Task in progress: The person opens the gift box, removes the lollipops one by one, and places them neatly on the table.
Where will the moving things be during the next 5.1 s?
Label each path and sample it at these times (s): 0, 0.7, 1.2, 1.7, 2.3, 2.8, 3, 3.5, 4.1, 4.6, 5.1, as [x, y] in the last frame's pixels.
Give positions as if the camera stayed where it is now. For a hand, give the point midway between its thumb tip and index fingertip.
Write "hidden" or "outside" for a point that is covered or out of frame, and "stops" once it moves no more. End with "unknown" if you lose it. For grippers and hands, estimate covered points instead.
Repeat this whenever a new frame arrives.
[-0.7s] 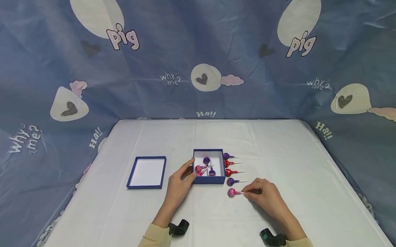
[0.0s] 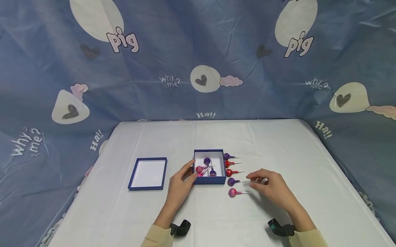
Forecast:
right hand: [244, 181] [232, 168] [222, 165] [208, 163] [204, 165] [204, 168] [204, 168] [203, 168] [204, 167] [204, 167] [203, 164]

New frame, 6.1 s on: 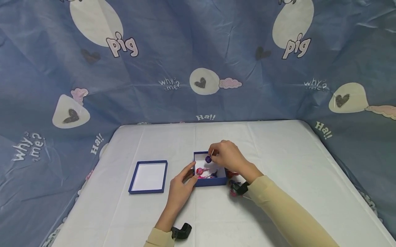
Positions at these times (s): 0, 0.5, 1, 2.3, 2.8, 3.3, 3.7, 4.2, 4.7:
purple lollipop: [209, 159] [209, 157] [214, 152] [233, 153] [236, 157] [237, 161] stops
right hand: [207, 156] [207, 154] [213, 150] [233, 151] [236, 155] [238, 158] [241, 160] stops

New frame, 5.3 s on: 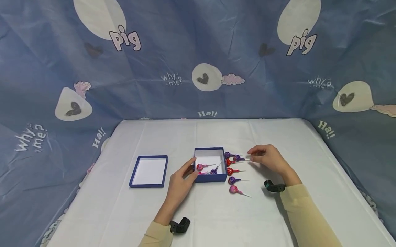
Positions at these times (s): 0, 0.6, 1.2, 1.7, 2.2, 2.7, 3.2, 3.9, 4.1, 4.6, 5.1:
light pink lollipop: [200, 167] [200, 167] [200, 167] [200, 167] [200, 167] [200, 167] [200, 167] [200, 165] [201, 163] [205, 160] [209, 159]
right hand: [245, 156] [237, 152] [219, 157] [212, 162] [205, 161] [200, 164] [201, 165] [201, 164] [202, 162] [208, 159] [212, 157]

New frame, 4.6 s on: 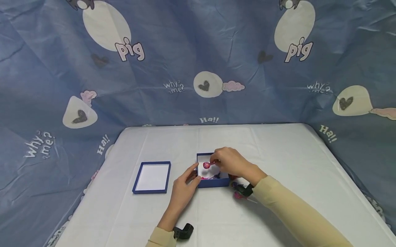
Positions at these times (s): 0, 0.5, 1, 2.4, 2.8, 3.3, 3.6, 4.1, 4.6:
light pink lollipop: [207, 165] [211, 163] [219, 160] [240, 165] [243, 169] stops
right hand: [210, 163] [214, 161] [222, 159] [243, 164] [246, 167] [246, 169] stops

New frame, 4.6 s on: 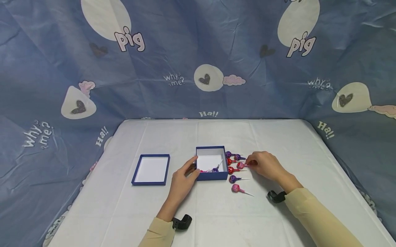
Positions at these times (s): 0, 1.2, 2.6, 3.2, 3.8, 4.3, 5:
right hand: [244, 165] [242, 158] [216, 156] [205, 160] [202, 168] [201, 168] [203, 165]

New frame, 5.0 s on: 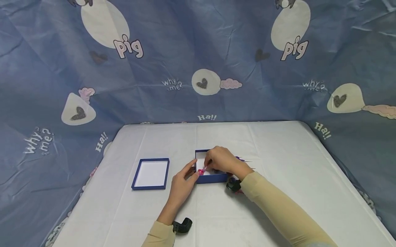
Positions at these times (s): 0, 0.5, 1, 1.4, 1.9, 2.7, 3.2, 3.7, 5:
hot pink lollipop: [201, 172] [202, 167] [205, 162] [211, 159] [219, 156] [235, 159] [239, 166] [243, 173] [243, 175]
right hand: [202, 167] [204, 163] [208, 159] [214, 158] [223, 155] [239, 159] [244, 166] [248, 173] [249, 176]

